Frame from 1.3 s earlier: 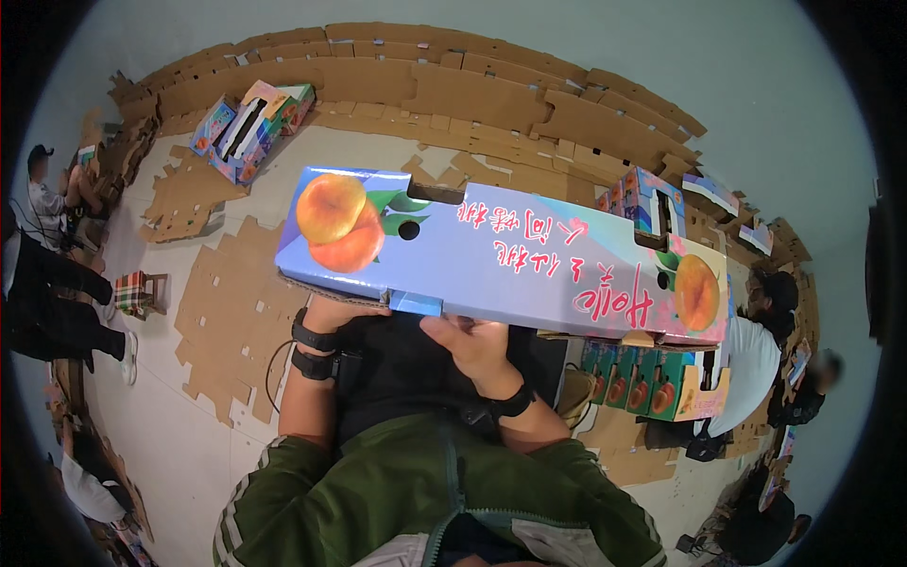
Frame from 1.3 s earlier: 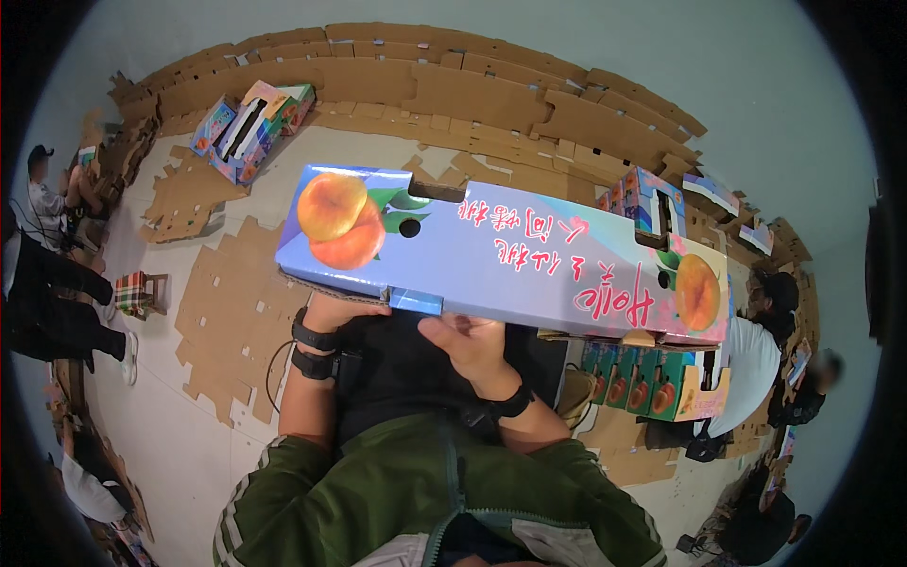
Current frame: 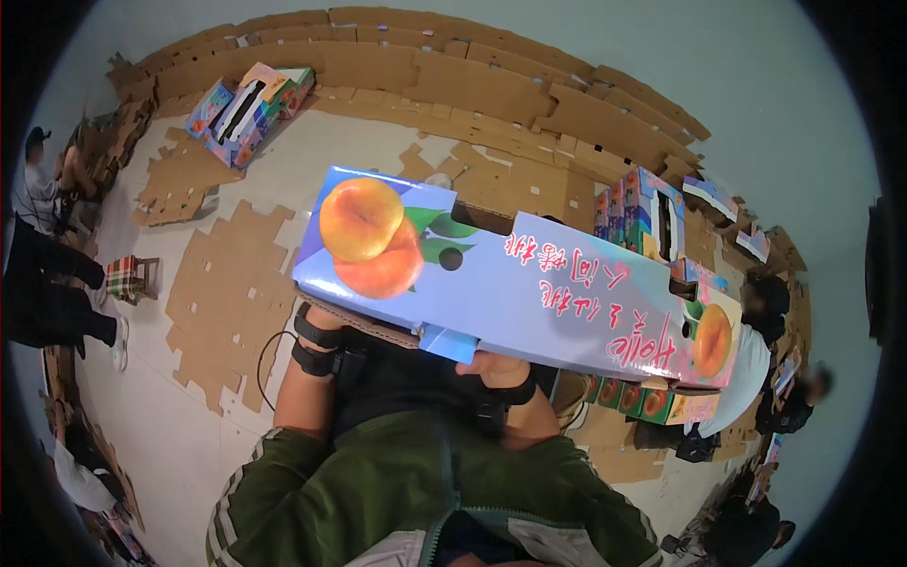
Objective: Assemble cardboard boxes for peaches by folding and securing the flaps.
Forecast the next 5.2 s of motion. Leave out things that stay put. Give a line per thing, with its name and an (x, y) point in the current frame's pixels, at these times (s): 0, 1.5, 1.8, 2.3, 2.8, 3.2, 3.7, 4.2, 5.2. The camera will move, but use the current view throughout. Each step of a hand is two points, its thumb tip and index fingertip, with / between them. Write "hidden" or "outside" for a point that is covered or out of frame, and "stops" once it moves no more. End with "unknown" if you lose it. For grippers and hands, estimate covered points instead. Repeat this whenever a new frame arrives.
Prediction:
colorful peach box: (520, 286) (517, 282) (521, 271) (496, 237) (500, 231) (498, 228) (500, 237) (500, 239) (501, 229)
left hand: (399, 290)/(386, 239) (405, 309)/(390, 244) (409, 323)/(396, 255) (367, 305)/(343, 240) (370, 296)/(341, 224) (370, 296)/(345, 228) (368, 305)/(344, 233) (371, 311)/(354, 248) (373, 298)/(342, 228)
right hand: (458, 359)/(461, 298) (441, 356)/(461, 287) (447, 348)/(473, 280) (498, 312)/(487, 247) (583, 287)/(588, 233) (611, 306)/(620, 243) (640, 322)/(638, 256) (641, 311)/(634, 254) (646, 277)/(637, 238)

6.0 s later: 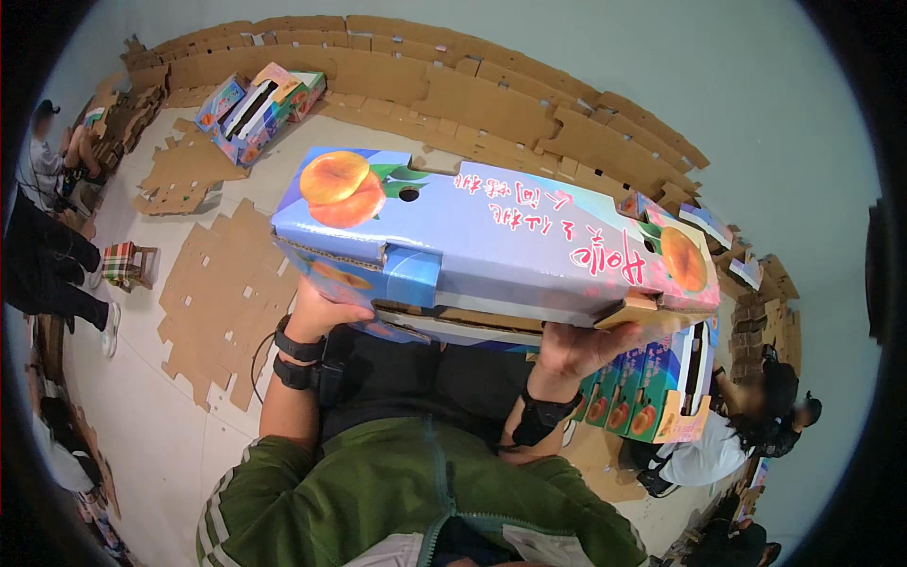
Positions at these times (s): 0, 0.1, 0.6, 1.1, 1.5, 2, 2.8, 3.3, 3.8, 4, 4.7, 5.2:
colorful peach box: (499, 255) (500, 257) (504, 256) (502, 258) (507, 257) (510, 248) (503, 267) (497, 271) (497, 269) (497, 268) (490, 273) (492, 286)
left hand: (369, 316)/(355, 253) (370, 317)/(356, 254) (374, 321)/(360, 256) (371, 326)/(361, 259) (378, 327)/(362, 256) (381, 307)/(362, 235) (378, 325)/(360, 251) (378, 333)/(367, 263) (376, 331)/(363, 260) (373, 327)/(361, 256) (368, 331)/(355, 251) (361, 333)/(356, 275)
right hand: (641, 333)/(643, 282) (641, 331)/(645, 283) (645, 332)/(646, 282) (643, 345)/(636, 284) (647, 335)/(634, 275) (506, 353)/(508, 311) (544, 358)/(544, 326) (543, 338)/(541, 334) (542, 340)/(534, 324) (532, 350)/(520, 329) (407, 351)/(418, 318) (387, 364)/(392, 330)

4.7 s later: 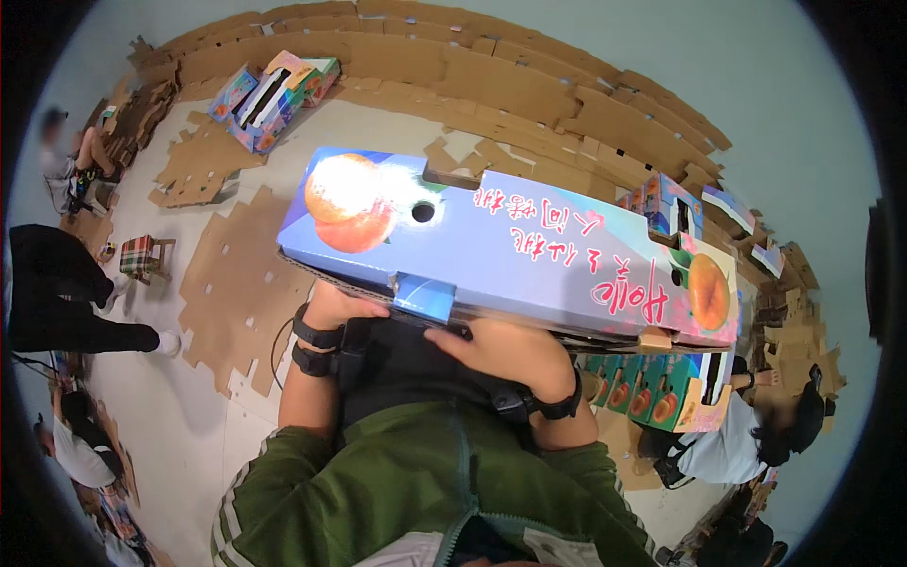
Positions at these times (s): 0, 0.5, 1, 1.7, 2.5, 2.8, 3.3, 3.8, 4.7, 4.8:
colorful peach box: (510, 255) (513, 268) (511, 307) (511, 293) (516, 291) (506, 279) stops
left hand: (387, 315)/(374, 235) (380, 318)/(374, 259) (368, 314)/(366, 261) unknown
right hand: (425, 336)/(437, 301) (406, 348)/(411, 313) (415, 342)/(411, 334) (422, 330)/(418, 317) (429, 332)/(426, 310) (427, 318)/(421, 292) (440, 322)/(428, 289) (436, 309)/(432, 280) stops

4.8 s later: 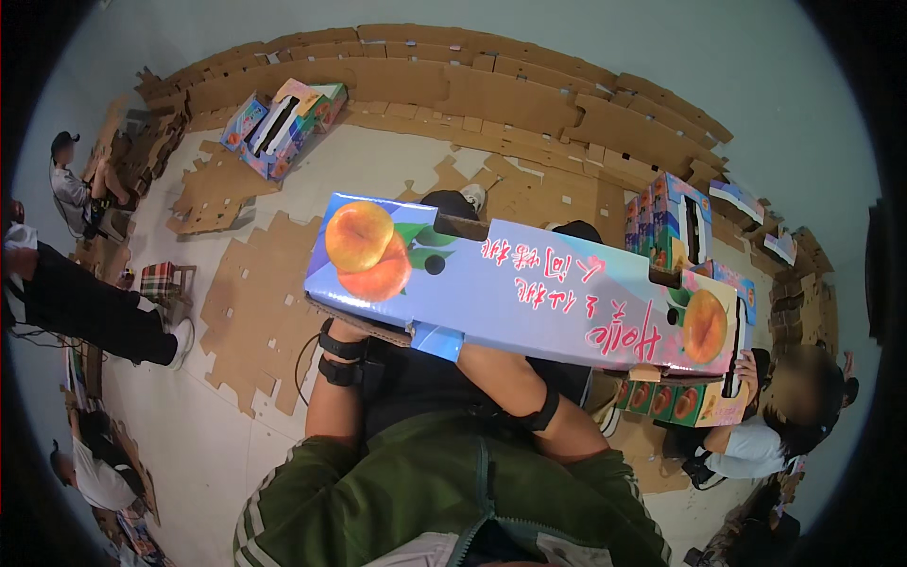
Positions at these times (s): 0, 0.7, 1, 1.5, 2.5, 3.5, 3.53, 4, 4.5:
left hand: (360, 258)/(379, 250) (399, 284)/(393, 255) (403, 289)/(394, 254) (400, 290)/(389, 255) (406, 272)/(392, 253) (420, 267)/(374, 193) (419, 266)/(377, 188) (457, 259)/(477, 183) (441, 256)/(472, 191)
right hand: (454, 325)/(450, 296) (460, 324)/(450, 299) (458, 324)/(449, 300) (440, 323)/(442, 298) (602, 310)/(630, 255) (605, 316)/(638, 264) (609, 319)/(641, 266) (582, 291)/(606, 223) (582, 289)/(604, 218)

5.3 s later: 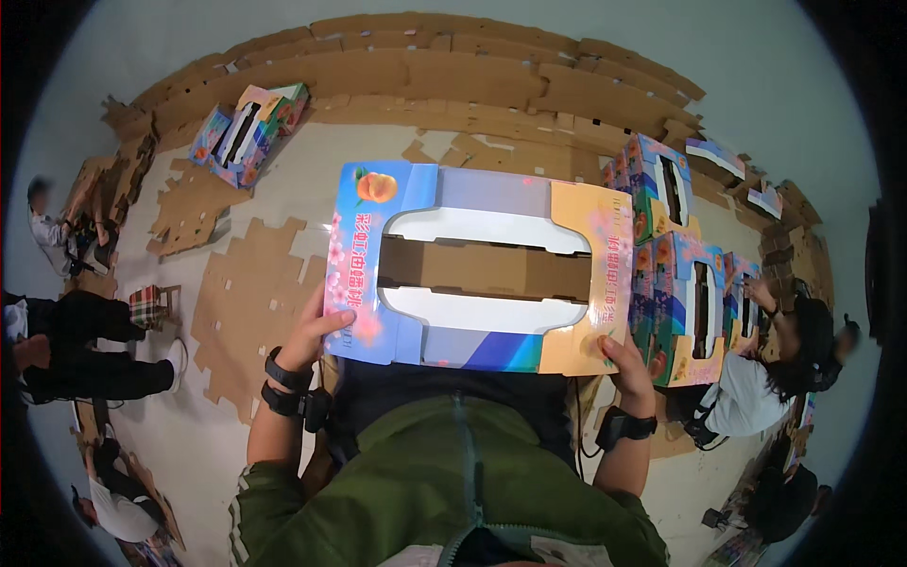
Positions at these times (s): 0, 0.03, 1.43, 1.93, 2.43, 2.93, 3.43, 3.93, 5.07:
colorful peach box: (483, 269) (484, 270) (490, 239) (493, 232) (490, 228) (493, 228) (494, 231) (493, 231) (593, 126)
left hand: (351, 318)/(351, 275) (351, 316)/(351, 275) (365, 293)/(361, 251) (402, 299)/(374, 220) (436, 319)/(437, 229) (430, 314)/(436, 233) (424, 315)/(430, 237) (424, 317)/(433, 237) (388, 263)/(365, 216)
right hand: (604, 342)/(603, 307) (604, 341)/(603, 307) (544, 349)/(577, 293) (534, 329)/(573, 267) (526, 329)/(555, 258) (539, 334)/(555, 261) (533, 333)/(548, 271) (533, 336)/(551, 272) (607, 216)/(638, 159)

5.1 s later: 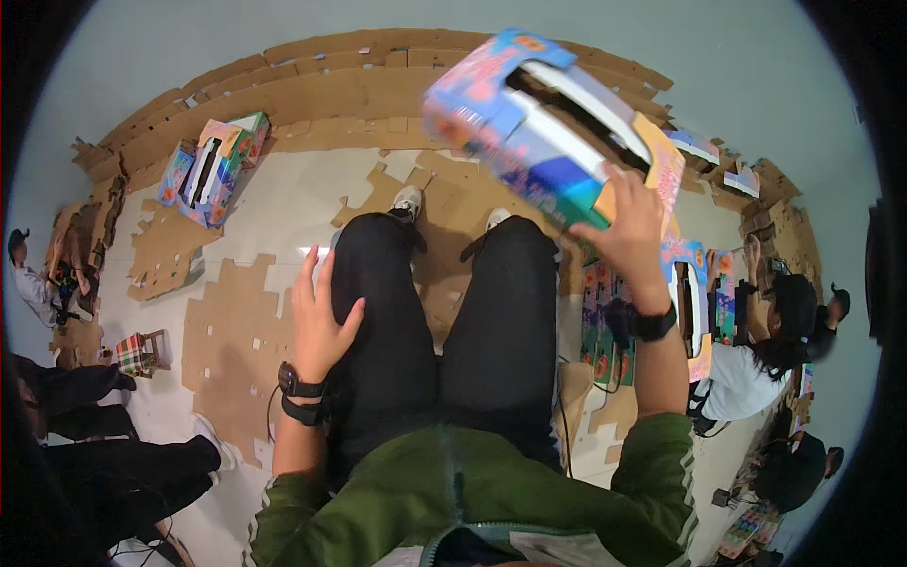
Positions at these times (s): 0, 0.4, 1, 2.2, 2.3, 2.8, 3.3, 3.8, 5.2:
colorful peach box: (558, 136) (647, 114) (654, 177) (657, 184) stops
colorful peach box with loose flaps: (211, 172) (211, 172) (211, 172) (211, 172) (211, 172) (209, 182) (240, 184) (317, 197) (369, 222)
left hand: (358, 301)/(328, 255) (325, 312)/(300, 289) (312, 332)/(302, 321) (219, 258)/(210, 260) (226, 244)/(215, 245) (224, 223)/(221, 217) (305, 261)/(308, 256) (371, 254)/(365, 238) (396, 257)/(388, 245)
right hand: (581, 228)/(609, 166) (638, 160)/(671, 146) (641, 207)/(670, 199) (625, 258)/(626, 242) (633, 262)/(630, 257) (599, 281)/(600, 276) (596, 287)/(597, 281) (604, 315)/(604, 308) (575, 265)/(572, 263)

